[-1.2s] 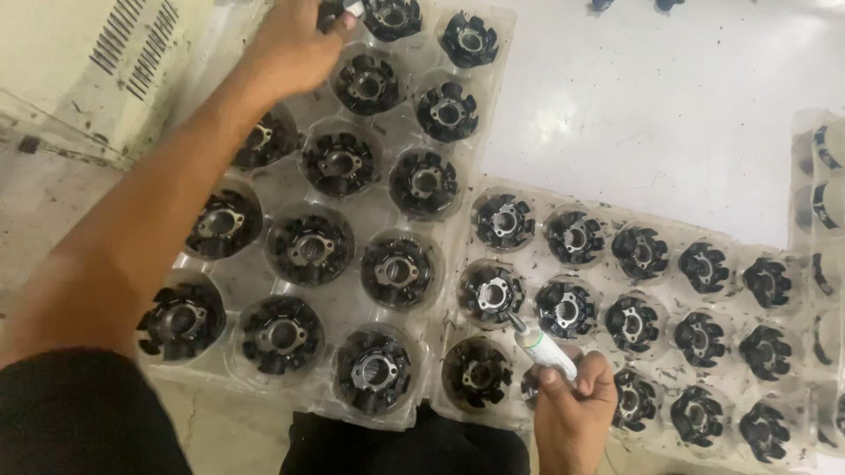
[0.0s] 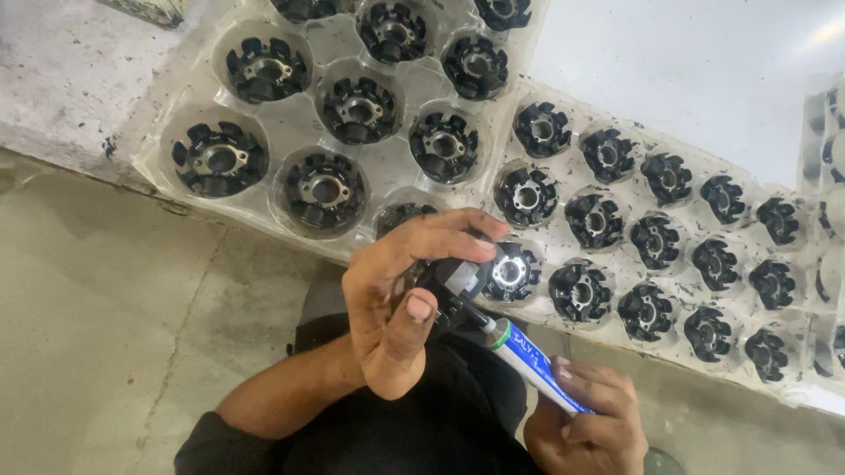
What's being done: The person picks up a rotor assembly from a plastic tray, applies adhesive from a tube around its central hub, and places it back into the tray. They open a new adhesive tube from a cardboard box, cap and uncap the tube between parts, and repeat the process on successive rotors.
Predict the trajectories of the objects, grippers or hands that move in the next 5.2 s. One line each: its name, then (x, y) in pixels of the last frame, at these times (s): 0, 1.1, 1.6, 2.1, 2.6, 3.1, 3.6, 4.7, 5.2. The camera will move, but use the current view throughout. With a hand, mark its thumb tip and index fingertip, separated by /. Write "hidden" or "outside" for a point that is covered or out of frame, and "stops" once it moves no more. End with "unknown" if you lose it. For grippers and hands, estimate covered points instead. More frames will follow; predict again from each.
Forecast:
blue and white adhesive tube: (535, 365) (542, 369) (544, 367) (542, 366) (552, 351) (505, 327) (498, 318) (557, 360) (545, 413)
black rotor assembly with metal hub: (446, 290) (450, 261) (449, 267) (451, 264) (418, 75) hidden hidden hidden hidden
black rotor assembly with metal hub: outside outside outside outside outside outside outside (488, 246) (547, 339)
left hand: (427, 296)/(478, 252) (405, 237)/(450, 221) (405, 231)/(455, 216) (410, 225)/(459, 216) (387, 19)/(419, 36) unknown
right hand: (547, 368)/(578, 413) (556, 376)/(581, 419) (561, 364)/(584, 415) (561, 364)/(582, 412) (557, 356)/(587, 398) (507, 337)/(528, 355) (505, 326)/(527, 334) (553, 375)/(576, 405) (564, 429)/(584, 462)

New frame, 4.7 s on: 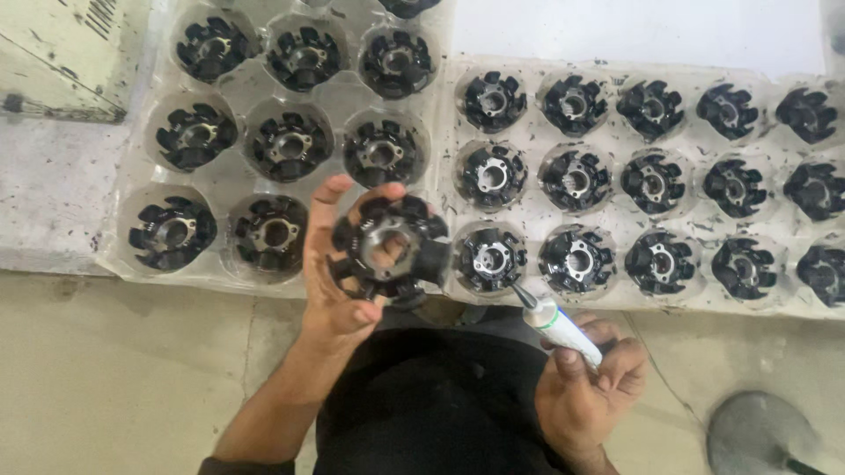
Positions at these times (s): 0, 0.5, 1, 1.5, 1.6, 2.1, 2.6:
blue and white adhesive tube: (565, 335) (564, 395) (566, 399) (563, 400) (561, 397) (582, 401) (579, 400)
black rotor assembly with metal hub: (391, 251) (476, 341) (480, 360) (471, 323) (470, 321) (464, 314) (460, 313)
left hand: (375, 302)/(358, 180) (438, 348)/(485, 294) (465, 360)/(503, 311) (447, 323)/(490, 293) (443, 318)/(486, 289) (415, 283)/(458, 257) (411, 279)/(461, 262)
right hand: (562, 352)/(597, 379) (589, 409)/(615, 441) (581, 409)/(614, 454) (579, 407)/(610, 453) (584, 405)/(610, 450) (601, 400)/(626, 453) (588, 410)/(623, 451)

